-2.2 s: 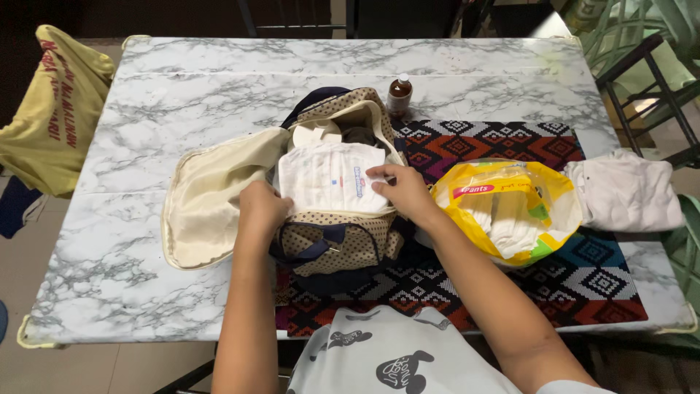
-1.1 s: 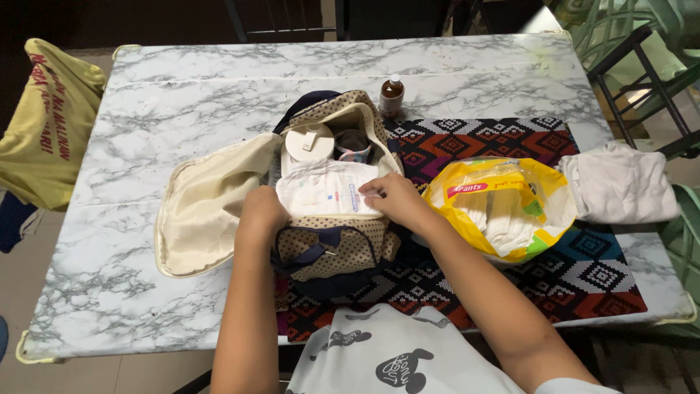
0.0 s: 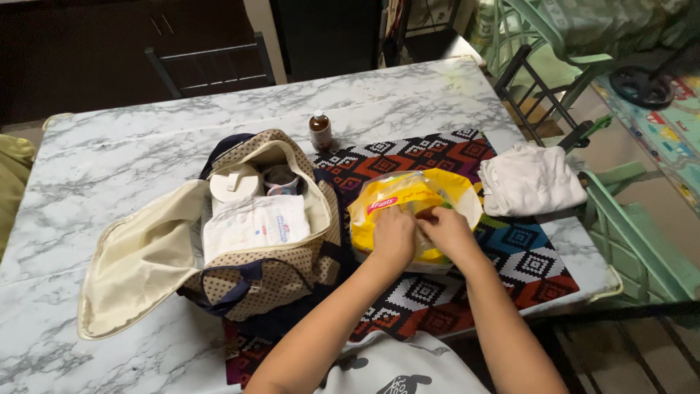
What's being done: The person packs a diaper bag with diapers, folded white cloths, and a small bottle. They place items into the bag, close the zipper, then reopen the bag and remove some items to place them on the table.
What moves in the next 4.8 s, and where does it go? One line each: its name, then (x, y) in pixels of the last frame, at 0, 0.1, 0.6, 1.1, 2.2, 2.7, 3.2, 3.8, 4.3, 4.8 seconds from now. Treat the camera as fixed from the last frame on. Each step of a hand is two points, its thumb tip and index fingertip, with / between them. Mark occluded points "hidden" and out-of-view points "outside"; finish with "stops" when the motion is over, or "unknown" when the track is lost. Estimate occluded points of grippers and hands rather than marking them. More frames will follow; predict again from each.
white diaper with printed logo: hidden hidden hidden hidden (421, 188) (355, 214) (303, 193) (235, 199) (246, 220) (249, 220)
left hand: (409, 226)/(408, 221) (407, 224)/(405, 218) (407, 228)/(405, 222) (411, 228)/(406, 223) (414, 230)/(419, 222) (313, 208)/(326, 190) (231, 208)/(237, 190) (181, 228)/(184, 205) (202, 256)/(209, 248) (224, 255)/(218, 252)
right hand: (420, 222)/(423, 215) (420, 222)/(425, 217) (420, 222)/(425, 218) (422, 222)/(426, 220) (415, 225)/(421, 223) (403, 208)/(391, 199) (360, 194)/(358, 168) (278, 192)/(281, 179) (284, 220)/(294, 191) (278, 231)/(284, 202)

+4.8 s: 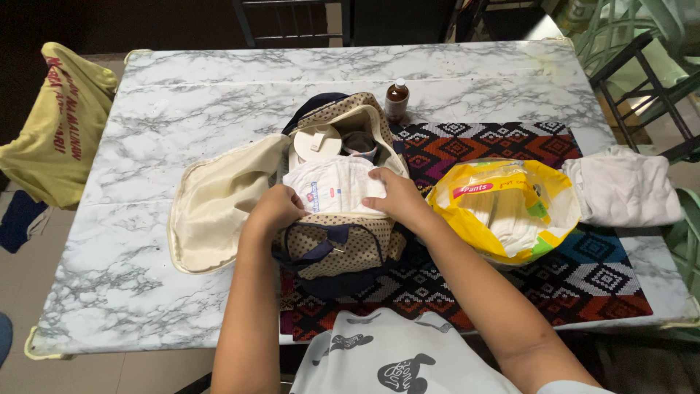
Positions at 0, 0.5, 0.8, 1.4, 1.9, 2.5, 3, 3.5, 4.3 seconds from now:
white diaper with printed logo: hidden hidden hidden hidden (521, 209) (476, 214) (478, 169) (429, 167) (339, 167)
yellow plastic diaper pack: (503, 209) (503, 209) (505, 208) (507, 206) (521, 205) (514, 219) stops
left hand: (303, 217)/(298, 213) (315, 190)/(300, 188) (438, 203)/(439, 188) (496, 218)/(492, 212) (537, 219)/(527, 208) (483, 185)/(482, 186) (437, 154)/(435, 154) (380, 157)/(375, 154) (292, 159)/(290, 158)
right hand: (364, 203)/(372, 175) (380, 191)/(389, 167) (467, 203)/(464, 197) (530, 221)/(542, 222) (535, 219)/(531, 213) (520, 206)/(500, 217) (560, 179)/(555, 163) (497, 172)/(493, 155) (384, 164)/(384, 158)

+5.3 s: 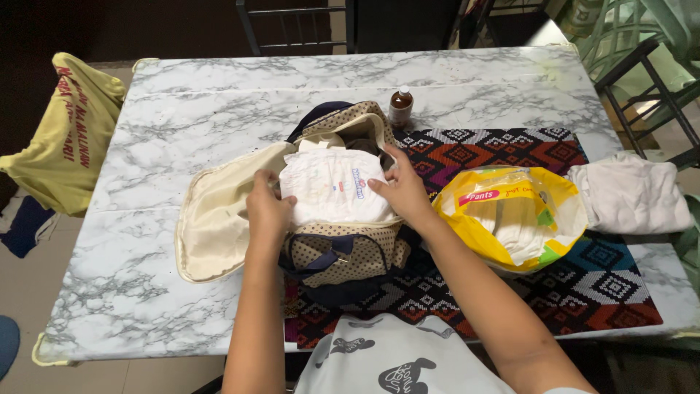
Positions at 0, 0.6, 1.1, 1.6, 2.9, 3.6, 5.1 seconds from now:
white diaper with printed logo: hidden hidden hidden hidden hidden (525, 217) (439, 197)
left hand: (293, 197)/(280, 182) (308, 229)/(294, 205) (300, 171)/(289, 166) (344, 185)/(336, 176) (500, 218)/(496, 215) (530, 244)/(520, 234) (379, 198)/(376, 199)
right hand: (371, 183)/(385, 152) (364, 224)/(365, 198) (361, 228)/(365, 203) (382, 203)/(387, 188) (534, 224)/(535, 219) (535, 225)/(532, 221) (505, 196)/(490, 183)

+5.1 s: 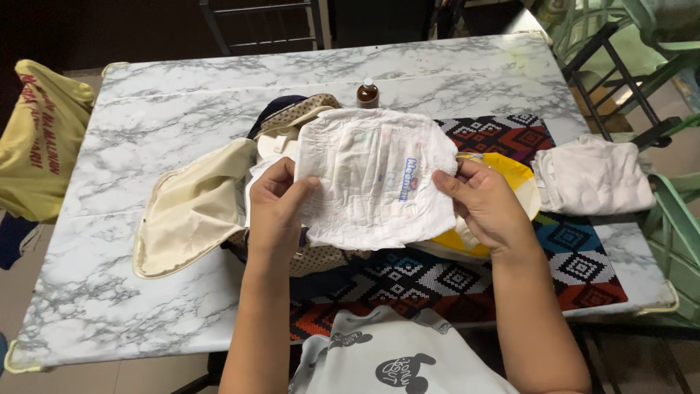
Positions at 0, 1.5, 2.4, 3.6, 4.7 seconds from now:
white diaper with printed logo: (375, 178) (288, 181) (297, 188) (298, 191) (292, 195)
yellow plastic diaper pack: (492, 199) (492, 199) (492, 199) (492, 199) (470, 200)
left hand: (314, 181)/(311, 182) (286, 195)/(261, 166) (304, 230)/(298, 185) (318, 191)/(308, 177) (432, 206)/(398, 169)
right hand: (440, 175)/(429, 164) (312, 189)/(319, 157) (316, 218)/(324, 181) (347, 191)/(351, 174) (446, 205)/(454, 211)

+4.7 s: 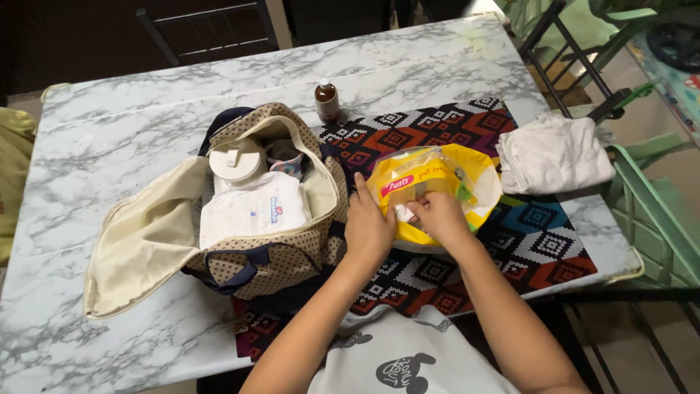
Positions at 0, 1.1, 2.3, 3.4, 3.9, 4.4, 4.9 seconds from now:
white diaper with printed logo: (406, 213) (344, 185) (258, 207) stops
yellow plastic diaper pack: (433, 195) (443, 197) (443, 197) (443, 197) (443, 197) (432, 190) (488, 192)
left hand: (392, 208)/(355, 174) (311, 195)/(310, 181) (228, 245)/(227, 229) (285, 215)/(267, 230) (325, 199)/(320, 193) (403, 196)/(366, 178) (459, 158)/(457, 153)
right hand: (408, 203)/(417, 208) (396, 202)/(411, 167) (298, 228)/(289, 196) (292, 238)/(282, 197) (355, 207)/(354, 190) (458, 193)/(492, 152) (523, 201)/(538, 202)

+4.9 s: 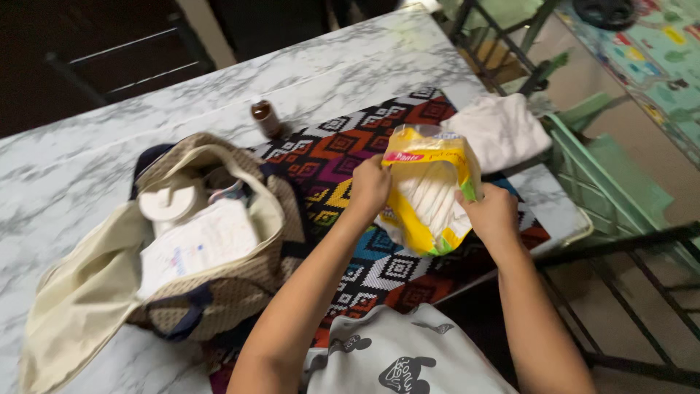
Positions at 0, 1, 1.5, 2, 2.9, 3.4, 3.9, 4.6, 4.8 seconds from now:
yellow plastic diaper pack: (428, 188) (436, 170) (424, 151) (402, 104) (404, 116) stops
folded white cloth: (499, 131) (499, 131) (499, 131) (499, 131) (495, 137) (487, 197) (441, 222) (332, 221) (238, 163)
left hand: (388, 163)/(387, 158) (518, 234)/(521, 165) (454, 188)/(467, 174) (422, 131)/(434, 110) (472, 175)/(473, 161) (443, 164)/(458, 179) (428, 206)/(432, 196) (294, 226)/(291, 205) (156, 208)/(147, 159)
right hand: (456, 195)/(470, 193) (485, 169)/(473, 170) (475, 167)/(451, 167) (454, 124)/(430, 126) (496, 155)/(494, 162) (521, 212)/(509, 195) (500, 223)/(472, 224) (347, 219)/(339, 194) (261, 201)/(255, 166)

